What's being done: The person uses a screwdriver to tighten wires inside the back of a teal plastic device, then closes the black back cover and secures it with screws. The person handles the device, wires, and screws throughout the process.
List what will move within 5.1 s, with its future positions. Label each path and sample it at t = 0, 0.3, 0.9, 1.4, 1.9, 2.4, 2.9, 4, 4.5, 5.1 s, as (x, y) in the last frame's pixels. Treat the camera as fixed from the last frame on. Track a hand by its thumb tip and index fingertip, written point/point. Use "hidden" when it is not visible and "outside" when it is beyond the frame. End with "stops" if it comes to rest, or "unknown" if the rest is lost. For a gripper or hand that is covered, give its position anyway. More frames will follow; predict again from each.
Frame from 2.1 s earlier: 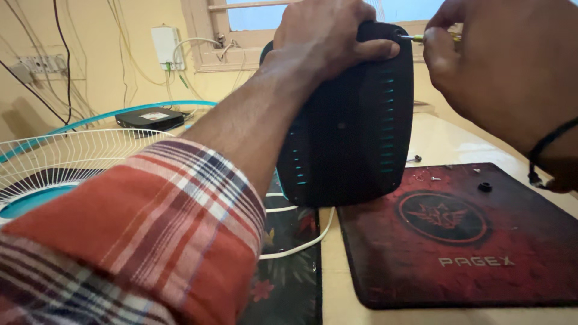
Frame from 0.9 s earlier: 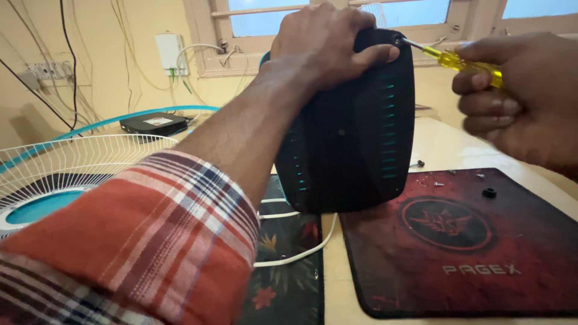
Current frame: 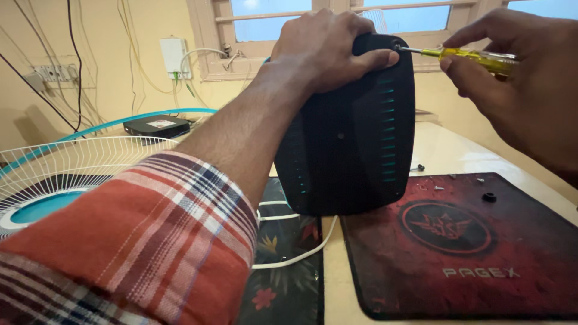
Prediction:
yellow-handled screwdriver: (457, 55) (445, 53) (460, 66) (459, 70) (461, 61) (417, 67) (431, 69) (460, 48) (459, 56) (457, 59)
right hand: (445, 56)/(451, 47) (442, 48)/(453, 46) (445, 62)/(457, 64) (439, 62)/(456, 68) (437, 52)/(447, 52) (426, 58)/(434, 62) (449, 67)/(447, 68) (475, 50)/(472, 37) (449, 61)/(444, 50) (437, 60)/(431, 51)

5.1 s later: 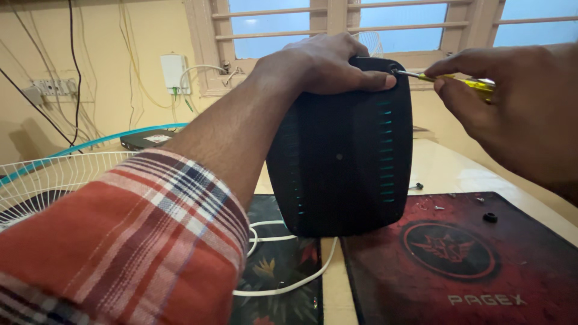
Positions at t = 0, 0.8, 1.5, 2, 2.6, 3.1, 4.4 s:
yellow-handled screwdriver: (455, 81) (416, 78) (429, 86) (424, 91) (446, 78) (448, 78) (425, 85)
right hand: (435, 81)/(429, 73) (429, 75)/(424, 73) (443, 74)/(426, 85) (443, 85)/(432, 94) (436, 85)/(439, 69) (439, 84)/(436, 71) (426, 67)/(437, 83)

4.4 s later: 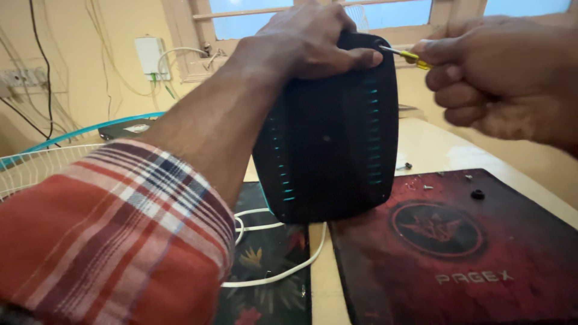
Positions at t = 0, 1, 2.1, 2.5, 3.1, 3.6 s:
yellow-handled screwdriver: (416, 60) (451, 61) (441, 52) (436, 49) (397, 55) (406, 65)
right hand: (417, 40)/(429, 57) (457, 45)/(460, 60) (422, 59)/(422, 45) (420, 55)/(415, 44) (416, 61)/(406, 60) (418, 55)/(398, 72)

